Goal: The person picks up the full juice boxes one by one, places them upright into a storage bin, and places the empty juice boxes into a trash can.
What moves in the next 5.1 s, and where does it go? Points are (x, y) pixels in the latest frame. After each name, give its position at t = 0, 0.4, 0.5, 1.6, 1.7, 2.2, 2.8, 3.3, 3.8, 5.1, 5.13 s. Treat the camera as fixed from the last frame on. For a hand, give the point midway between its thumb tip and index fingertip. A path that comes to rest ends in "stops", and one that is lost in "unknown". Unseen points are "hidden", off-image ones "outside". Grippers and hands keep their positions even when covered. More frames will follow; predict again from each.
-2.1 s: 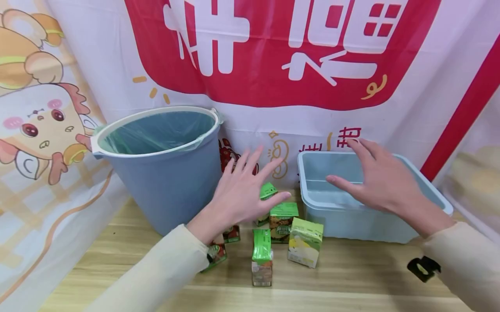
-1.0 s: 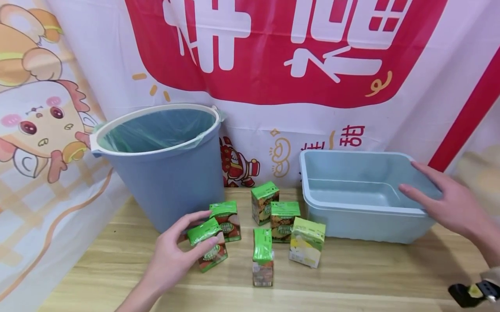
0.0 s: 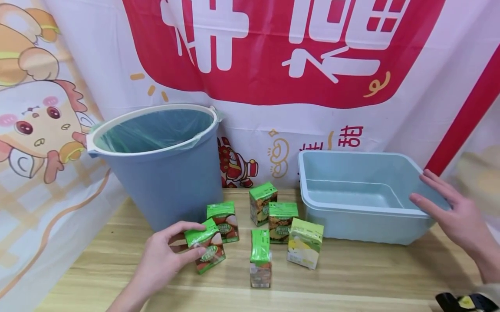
green and brown juice box: (205, 247) (205, 247) (206, 247) (219, 230) (220, 226) (232, 204) (252, 181) (266, 171) (281, 164) (320, 158) (320, 158)
left hand: (203, 237) (202, 236) (202, 235) (212, 213) (213, 210) (225, 188) (246, 164) (261, 154) (275, 149) (315, 142) (315, 142)

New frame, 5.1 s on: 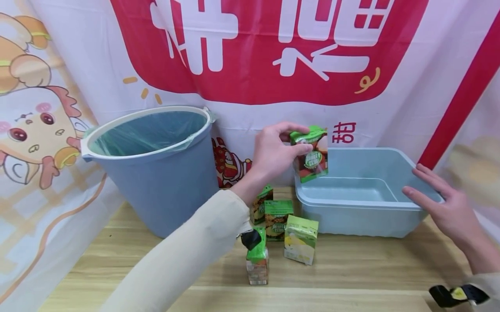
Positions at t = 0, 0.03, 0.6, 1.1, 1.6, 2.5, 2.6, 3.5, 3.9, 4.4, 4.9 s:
green and brown juice box: (311, 155) (311, 155) (321, 157) (332, 165) (332, 168) (325, 177) (325, 177) (328, 186) (319, 187) stops
left hand: (307, 139) (307, 139) (317, 142) (329, 149) (328, 152) (326, 163) (326, 164) (323, 176) (324, 169) (330, 158) (316, 153)

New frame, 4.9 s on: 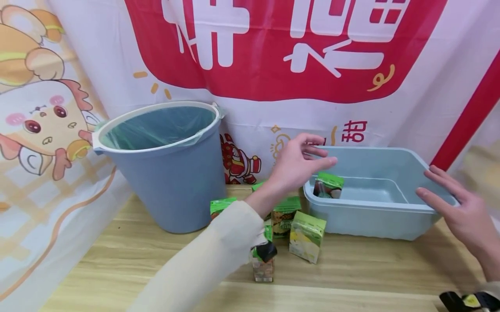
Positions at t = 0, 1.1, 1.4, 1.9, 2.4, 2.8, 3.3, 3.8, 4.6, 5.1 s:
green and brown juice box: (263, 262) (263, 262) (263, 262) (263, 262) (267, 253) (268, 250) (266, 246) (268, 246) (282, 231) (289, 213)
left hand: (327, 152) (265, 204) (267, 220) (270, 233) (268, 236) (265, 236) (262, 238) (261, 238) (268, 212) (270, 193)

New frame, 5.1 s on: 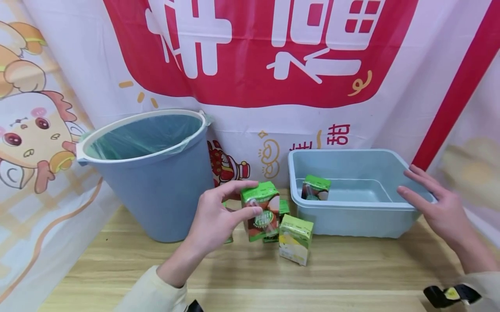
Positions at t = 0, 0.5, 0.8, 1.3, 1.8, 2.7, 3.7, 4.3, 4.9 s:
green and brown juice box: (262, 211) (268, 191) (272, 182) (291, 169) (310, 165) (338, 167) (353, 173) (350, 176) (349, 184)
left hand: (257, 196) (261, 175) (265, 165) (285, 153) (305, 150) (333, 151) (349, 155) (345, 160) (347, 171)

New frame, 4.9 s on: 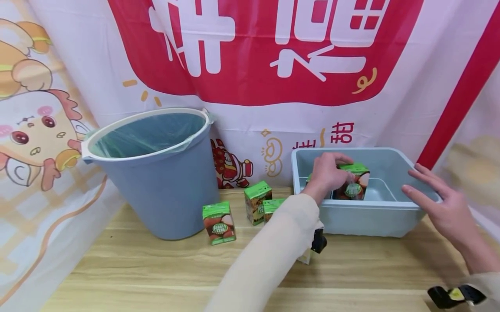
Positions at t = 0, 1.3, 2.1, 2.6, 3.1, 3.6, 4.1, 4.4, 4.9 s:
yellow pear juice box: (305, 257) (305, 257) (305, 257) (305, 257) (305, 257) (305, 257) (305, 257) (300, 240) (301, 241)
left hand: (351, 170) (346, 174) (340, 156) (335, 165) (307, 181) (293, 200) (292, 214) (296, 220) (303, 229)

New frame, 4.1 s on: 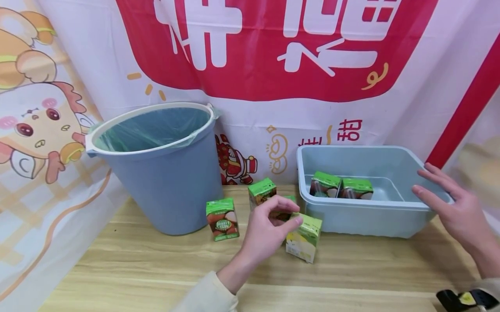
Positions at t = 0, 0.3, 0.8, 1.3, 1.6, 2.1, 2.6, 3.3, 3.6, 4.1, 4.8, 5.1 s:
yellow pear juice box: (304, 238) (310, 242) (311, 244) (311, 244) (312, 243) (311, 243) (314, 241) (325, 217) (340, 206) (344, 178) (333, 147) (330, 145)
left hand: (297, 213) (302, 219) (308, 228) (307, 234) (307, 236) (306, 234) (308, 228) (318, 197) (327, 183) (331, 156) (325, 133) (323, 132)

